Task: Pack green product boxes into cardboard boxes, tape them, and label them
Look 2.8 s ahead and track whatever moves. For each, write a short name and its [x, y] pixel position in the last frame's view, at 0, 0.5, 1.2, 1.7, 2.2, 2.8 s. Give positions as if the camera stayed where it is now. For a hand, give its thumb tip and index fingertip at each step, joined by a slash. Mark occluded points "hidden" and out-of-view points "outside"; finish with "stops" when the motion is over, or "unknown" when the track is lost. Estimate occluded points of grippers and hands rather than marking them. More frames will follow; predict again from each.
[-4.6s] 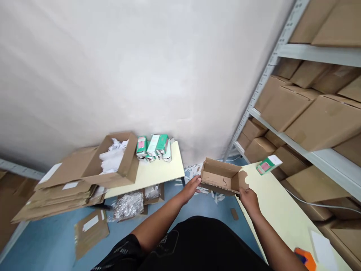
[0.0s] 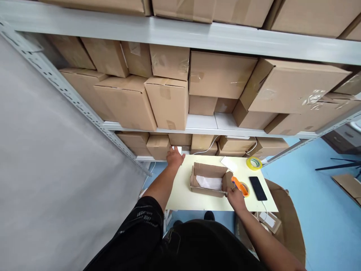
green and white product box: [177, 151] [182, 155] [204, 169] [201, 177] [203, 179] [201, 181]
left hand: [184, 154]/[177, 148] [174, 155]/[167, 154] [195, 166]/[188, 167] [196, 176]/[190, 172] [195, 178]/[193, 176] unknown

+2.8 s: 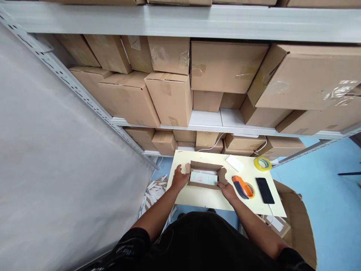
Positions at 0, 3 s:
small brown cardboard box: [205, 175] outside
green and white product box: [204, 178] outside
right hand: [219, 182]/[220, 184] outside

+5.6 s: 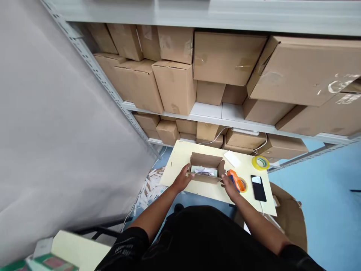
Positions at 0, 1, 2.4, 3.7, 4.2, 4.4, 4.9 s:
small brown cardboard box: [206, 168] [205, 173] stops
orange and blue tape dispenser: [236, 181] [236, 181] [211, 169] [209, 171] stops
left hand: [193, 175]/[190, 164] [195, 170]/[198, 165] [197, 166]/[202, 166] [199, 164]/[199, 168] [201, 167]/[199, 170] [200, 167]/[200, 169] [196, 167]/[196, 168]
right hand: [223, 177]/[220, 174] [216, 176]/[219, 175] [216, 170]/[217, 171] [210, 170]/[216, 173] stops

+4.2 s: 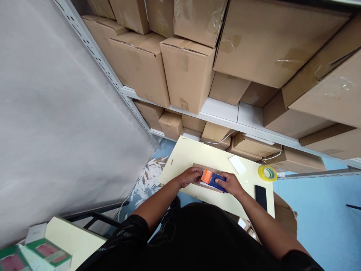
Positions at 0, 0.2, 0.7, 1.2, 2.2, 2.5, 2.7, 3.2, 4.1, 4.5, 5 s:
orange and blue tape dispenser: [213, 179] [213, 180] [211, 179] [208, 177] [207, 176] [210, 174] [224, 177] [255, 188] [237, 191] stops
left hand: [204, 174]/[202, 175] [203, 172]/[202, 175] [199, 172]/[198, 174] [184, 167]/[186, 168] [200, 182]/[200, 164] [199, 181]/[199, 164] [198, 181]/[198, 164] [197, 181]/[197, 164] [196, 180]/[197, 163] [196, 179]/[198, 162] [195, 176]/[197, 161]
right hand: [215, 180]/[221, 183] [215, 181]/[221, 183] [213, 179]/[217, 181] [209, 177]/[215, 180] [205, 176]/[212, 178] [208, 176]/[216, 177] [220, 177]/[228, 180] [249, 185]/[256, 190] [231, 180]/[235, 189] [239, 186]/[240, 196] [233, 193]/[236, 192]

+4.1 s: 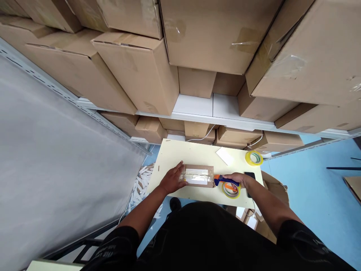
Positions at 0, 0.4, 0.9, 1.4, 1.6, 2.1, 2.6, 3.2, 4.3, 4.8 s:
small brown cardboard box: [197, 176] [197, 176] [195, 175] [195, 176] [195, 175] [197, 177] [194, 177] [194, 177] [197, 177] [205, 180]
orange and blue tape dispenser: [227, 184] [229, 183] [229, 180] [231, 182] [231, 182] [231, 182] [229, 180] [217, 191] [219, 214] [226, 222]
left hand: [186, 183]/[184, 165] [186, 182]/[184, 164] [184, 179]/[183, 164] [185, 189]/[177, 169] [186, 184]/[178, 168] [185, 166]/[184, 171] [174, 177]/[174, 176] [211, 175]/[212, 173] [215, 172]/[215, 170] [227, 182]/[219, 178]
right hand: [220, 175]/[226, 182] [229, 178]/[232, 187] [226, 185]/[228, 183] [210, 194]/[211, 176] [208, 189]/[212, 174] [210, 168]/[209, 173] [227, 186]/[230, 184] [218, 200]/[217, 197] [219, 203]/[212, 208] [226, 213]/[219, 218]

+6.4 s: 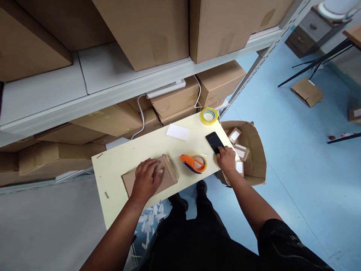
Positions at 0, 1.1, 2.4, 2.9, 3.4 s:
left hand: [160, 171]/[160, 163] [157, 172]/[157, 164] [161, 174]/[160, 165] [158, 177]/[156, 169] [157, 182]/[155, 174]
right hand: [219, 153]/[218, 147] [215, 148]/[224, 141] [228, 147]/[226, 148] [213, 170]/[212, 166] [193, 171]/[194, 163]

